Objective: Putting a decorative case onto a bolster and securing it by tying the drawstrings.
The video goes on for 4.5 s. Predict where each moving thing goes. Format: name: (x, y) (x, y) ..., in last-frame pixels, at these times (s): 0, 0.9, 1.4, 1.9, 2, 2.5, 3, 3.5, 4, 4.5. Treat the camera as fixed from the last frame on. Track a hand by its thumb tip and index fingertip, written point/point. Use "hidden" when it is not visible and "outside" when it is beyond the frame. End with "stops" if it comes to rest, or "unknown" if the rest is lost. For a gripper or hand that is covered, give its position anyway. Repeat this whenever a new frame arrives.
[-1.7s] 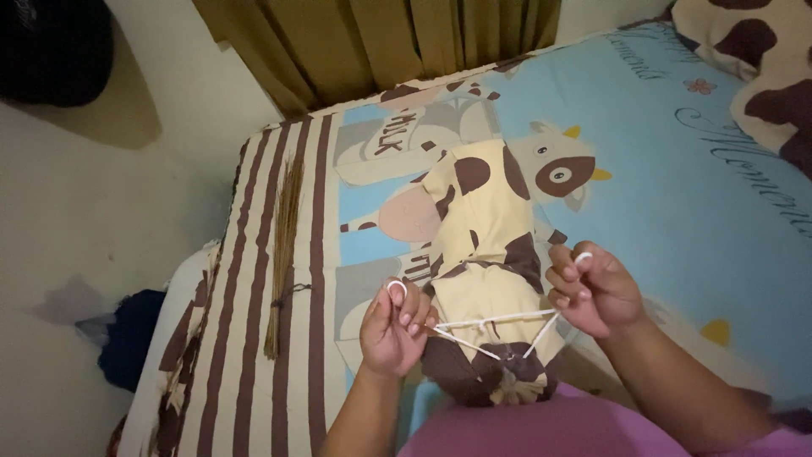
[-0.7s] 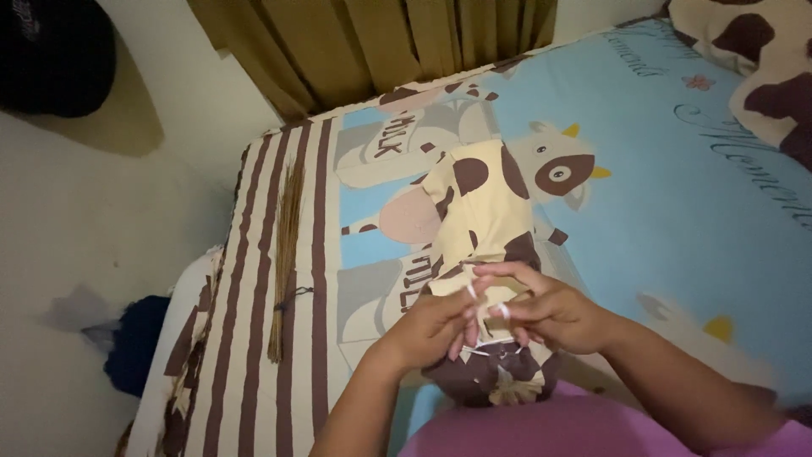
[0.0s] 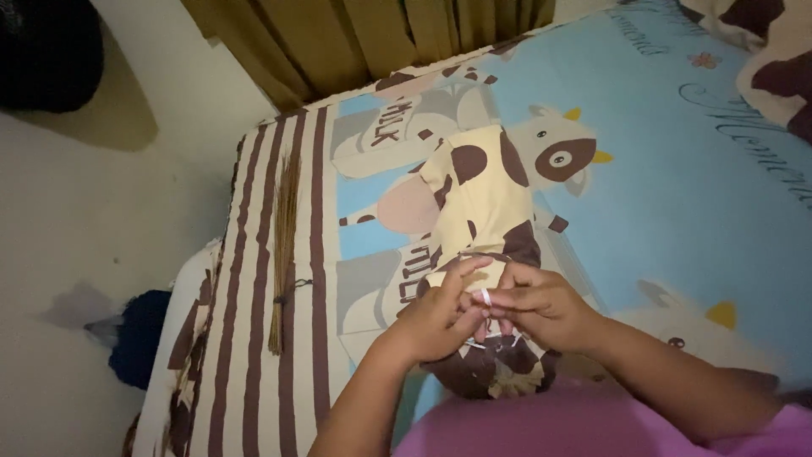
left hand: (479, 313)/(489, 260) (480, 323)/(499, 325) (478, 392)/(474, 397) (471, 439)/(461, 447) (469, 447)/(458, 450) (449, 433)/(412, 428) (440, 423)/(445, 428) (459, 445)/(422, 432) (412, 414)/(412, 410) (409, 360)/(423, 350)
right hand: (499, 306)/(480, 290) (492, 305)/(501, 321) (518, 273)/(508, 274) (533, 263)/(516, 260) (538, 262)/(521, 260) (546, 265)/(536, 262) (560, 291)/(542, 299) (545, 261)/(547, 271) (534, 274)/(533, 279) (552, 276)/(539, 275)

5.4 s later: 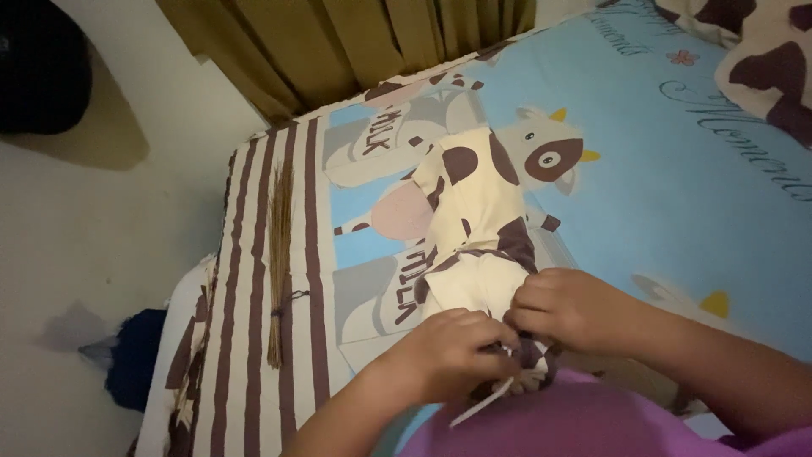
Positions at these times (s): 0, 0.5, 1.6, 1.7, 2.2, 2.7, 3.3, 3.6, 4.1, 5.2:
left hand: (507, 366)/(515, 363) (499, 343)/(506, 348) (504, 342)/(493, 328) (502, 343)/(492, 328) (489, 350)/(484, 323) (481, 346)/(481, 336) (487, 336)/(502, 334) (493, 349)/(505, 350) (491, 374)/(492, 373) (451, 361)/(451, 314)
right hand: (517, 325)/(514, 324) (534, 311)/(537, 319) (514, 337)/(507, 349) (511, 336)/(497, 336) (501, 332)/(500, 323) (504, 336)/(494, 345) (501, 331)/(508, 340) (502, 336)/(506, 345) (526, 328)/(513, 332) (539, 393)/(531, 261)

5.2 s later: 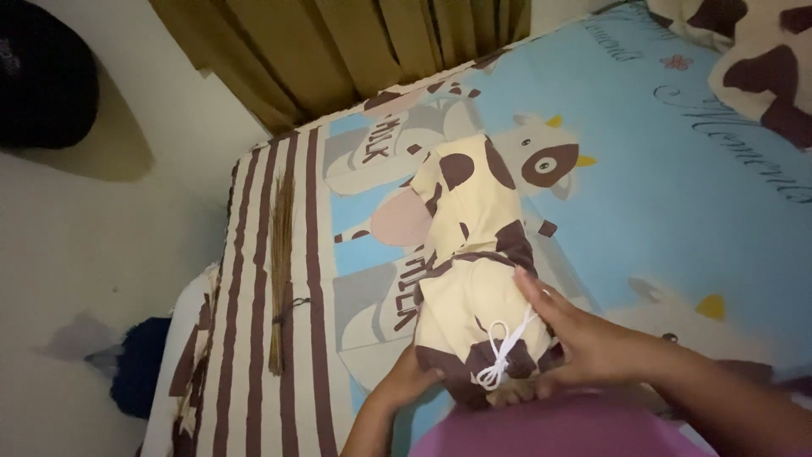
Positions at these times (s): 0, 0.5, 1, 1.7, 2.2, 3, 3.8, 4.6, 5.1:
bolster in cream and brown cow-print drawstring case: (477, 255) (567, 246) (635, 248) (654, 213) (603, 246) (514, 260) (496, 240) (498, 259) (493, 272)
left hand: (446, 367)/(446, 321) (564, 377)/(550, 301) (573, 358)/(562, 319) (493, 392)/(487, 376) (429, 362)/(414, 347) (415, 392)/(386, 384) (334, 400)/(347, 397) (395, 381)/(378, 323) (382, 344)/(373, 321)
right hand: (531, 399)/(522, 268) (704, 297)/(710, 239) outside (611, 237)/(631, 186) (618, 260)/(607, 231) (511, 212)/(517, 191) (545, 247)/(553, 220) (522, 274)/(526, 294) (528, 300)/(529, 311)

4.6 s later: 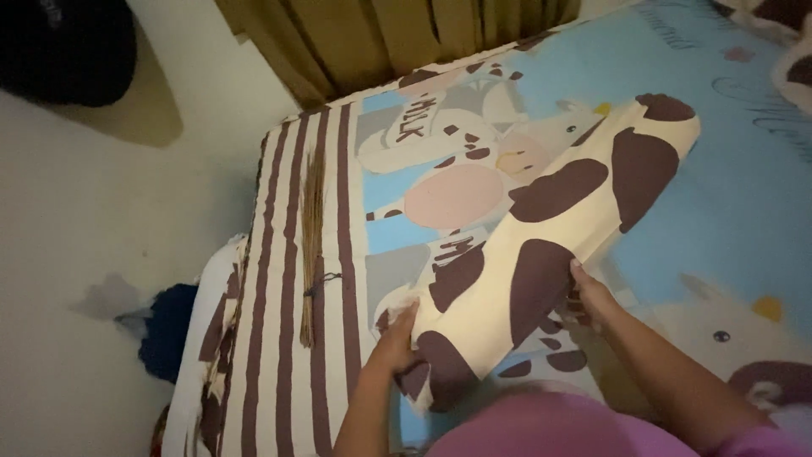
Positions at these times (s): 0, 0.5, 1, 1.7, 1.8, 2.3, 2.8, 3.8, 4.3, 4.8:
bolster in cream and brown cow-print drawstring case: (546, 241) (539, 254) (509, 226) (513, 194) (498, 192) (448, 204) (460, 212) (478, 216) (506, 206) (499, 205)
left hand: (429, 356)/(414, 298) (416, 319)/(407, 296) (397, 330)/(399, 317) (433, 330)/(422, 292) (439, 324)/(439, 298) (479, 338)/(477, 350) (471, 382)/(462, 375) (437, 311)/(443, 300) (469, 303)/(479, 288) (473, 319)/(482, 293)
right hand: (574, 256)/(570, 278) (578, 283)/(573, 295) (572, 279)/(568, 297) (515, 209)/(515, 190) (500, 200)/(493, 186) (460, 287)/(457, 274) (485, 356)/(471, 299) (527, 322)/(518, 306) (530, 314)/(527, 301) (510, 317)/(513, 311)

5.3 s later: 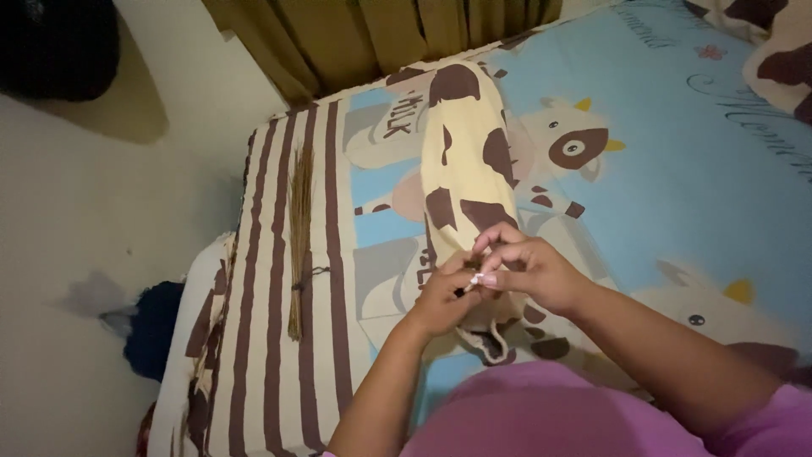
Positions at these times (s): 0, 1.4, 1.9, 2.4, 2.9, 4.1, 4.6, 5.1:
bolster in cream and brown cow-print drawstring case: (468, 188) (471, 188) (469, 191) (468, 194) (464, 193) (446, 184) (448, 181) (448, 192)
left hand: (485, 293)/(492, 288) (489, 279)/(486, 279) (498, 302)/(493, 290) (490, 302)/(482, 304) (468, 267)/(474, 276) (400, 239)/(415, 258) (407, 239)/(418, 257) (458, 306)/(455, 323)
right hand: (480, 280)/(482, 284) (461, 261)/(472, 273) (484, 212)/(486, 236) (473, 151)/(473, 170) (484, 228)/(479, 219) (428, 298)/(434, 295) (426, 316)/(441, 309) (421, 244)/(427, 258)

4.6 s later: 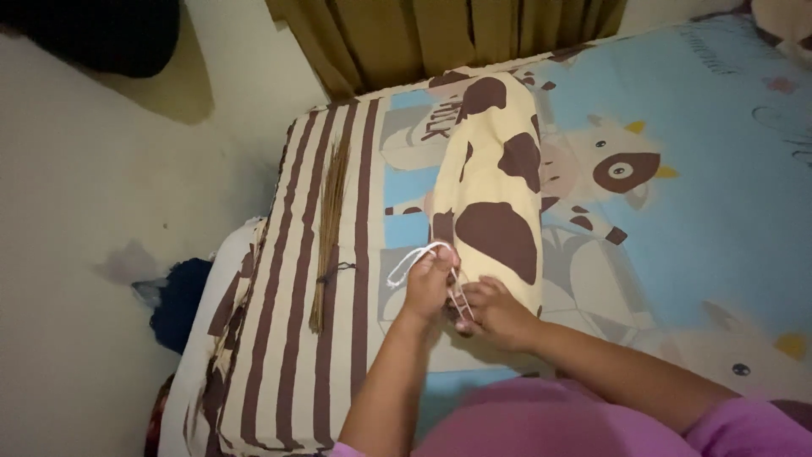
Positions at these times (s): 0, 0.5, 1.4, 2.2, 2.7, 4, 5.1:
bolster in cream and brown cow-print drawstring case: (492, 193) (491, 205) (482, 212) (482, 217) (479, 215) (506, 239) (519, 230)
left hand: (445, 248)/(453, 267) (487, 322)/(481, 338) (480, 339)/(479, 351) (443, 337)/(448, 338) (459, 341)/(449, 297) (456, 346)/(445, 331) (430, 255)/(440, 262)
right hand: (453, 327)/(468, 322) (459, 255)/(464, 269) (493, 206)/(500, 178) (486, 346)/(493, 343) (502, 322)/(533, 282) (534, 284)/(512, 260) (575, 230)/(571, 244)

